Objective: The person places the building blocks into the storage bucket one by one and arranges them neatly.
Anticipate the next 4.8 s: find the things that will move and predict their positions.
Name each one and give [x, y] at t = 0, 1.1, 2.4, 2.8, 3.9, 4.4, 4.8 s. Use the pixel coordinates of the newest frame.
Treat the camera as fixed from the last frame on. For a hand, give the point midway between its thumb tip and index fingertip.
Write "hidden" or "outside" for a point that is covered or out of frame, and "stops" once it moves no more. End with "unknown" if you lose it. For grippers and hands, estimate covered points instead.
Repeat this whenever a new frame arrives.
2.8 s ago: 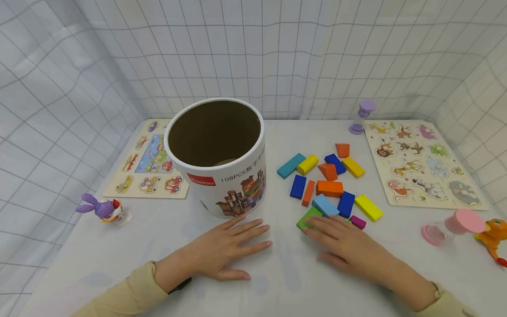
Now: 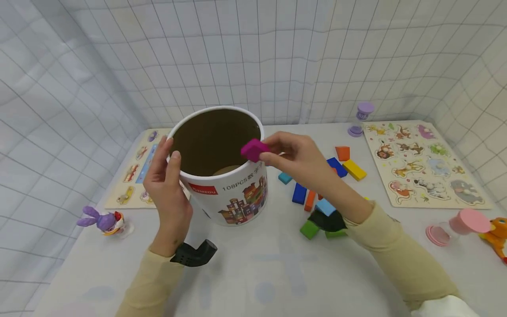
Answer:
small magenta block: [254, 150] [220, 169] stops
green rectangular block: [337, 233] [337, 233] [306, 164] [234, 135] hidden hidden hidden
light blue block: [326, 207] [326, 207] [326, 207] [326, 207] [326, 207] [326, 210] [323, 218]
right hand: [256, 154] [323, 197] [309, 171] [241, 141] [333, 212] [325, 216] [325, 222]

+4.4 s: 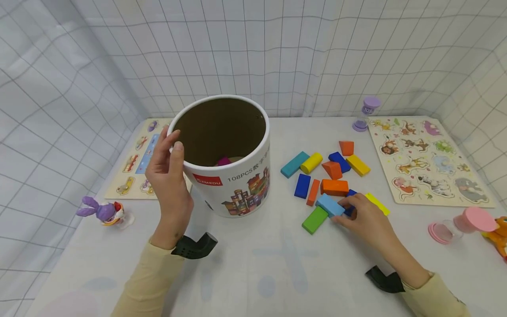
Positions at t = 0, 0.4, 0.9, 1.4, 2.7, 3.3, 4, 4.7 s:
light blue block: [330, 206] [326, 215] [317, 177] [240, 135] hidden hidden hidden hidden
green rectangular block: [314, 220] [314, 220] [314, 220] [314, 220] [314, 220] [310, 237] [305, 240] [304, 243]
right hand: [327, 212] [327, 218] [323, 181] [253, 137] [304, 217] [305, 230] stops

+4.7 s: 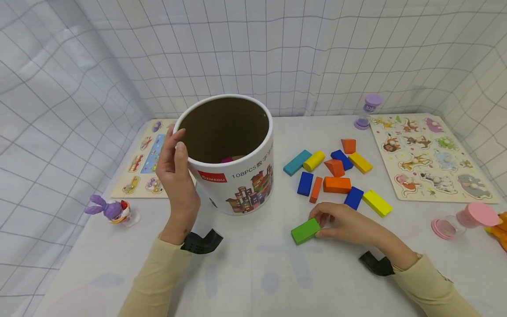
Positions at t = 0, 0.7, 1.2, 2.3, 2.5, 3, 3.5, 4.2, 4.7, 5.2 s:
green rectangular block: [306, 231] [303, 142] [235, 130] hidden hidden hidden hidden hidden hidden hidden
orange rectangular block: [337, 185] [337, 185] [337, 185] [337, 185] [337, 185] [337, 185] [335, 186] [281, 138] [249, 141] hidden
right hand: [305, 228] [305, 145] [233, 128] [342, 177] [338, 179] [332, 185] [329, 183] [287, 131] [256, 128] [307, 159]

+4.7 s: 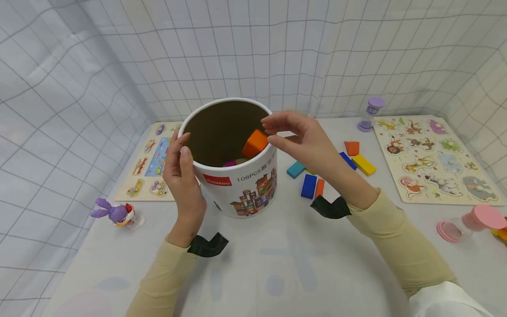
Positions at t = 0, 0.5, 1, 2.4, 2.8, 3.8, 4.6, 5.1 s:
yellow rectangular block: [383, 207] [383, 207] [383, 207] [372, 202] [360, 202] [298, 179] [290, 162] [289, 152]
right hand: [260, 131] [311, 161] [343, 197] [356, 197] [344, 195] [279, 172] [273, 160] [274, 148]

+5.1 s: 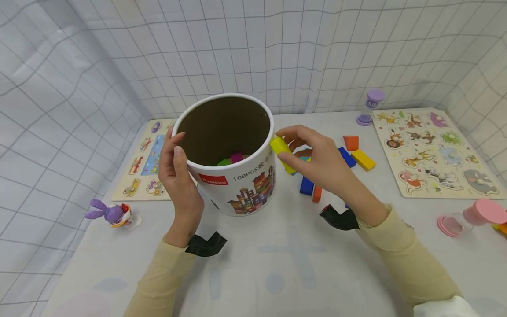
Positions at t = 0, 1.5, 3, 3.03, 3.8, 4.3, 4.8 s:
dark blue rectangular block: [357, 197] [357, 197] [323, 173] [321, 170] [290, 222] [290, 222] [314, 240]
right hand: [271, 146] [347, 193] [321, 161] [319, 158] [268, 150] [300, 224] [303, 241]

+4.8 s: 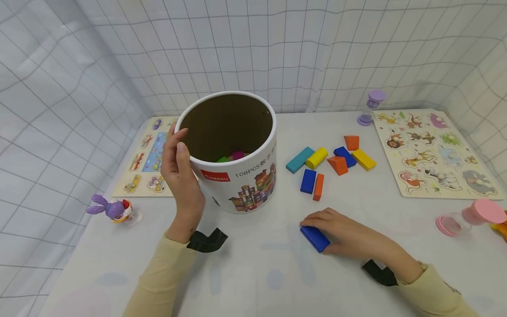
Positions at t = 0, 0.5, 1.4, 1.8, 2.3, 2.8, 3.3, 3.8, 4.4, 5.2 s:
dark blue rectangular block: [314, 238] [312, 237] [245, 136] hidden hidden hidden hidden hidden hidden hidden
red-orange rectangular block: [318, 187] [318, 187] [318, 187] [318, 187] [318, 187] [318, 187] [313, 194] hidden [253, 150] hidden
right hand: [303, 239] [301, 237] [236, 127] [272, 151] [304, 191] [304, 189] [300, 197] [298, 169] [252, 145] [267, 144]

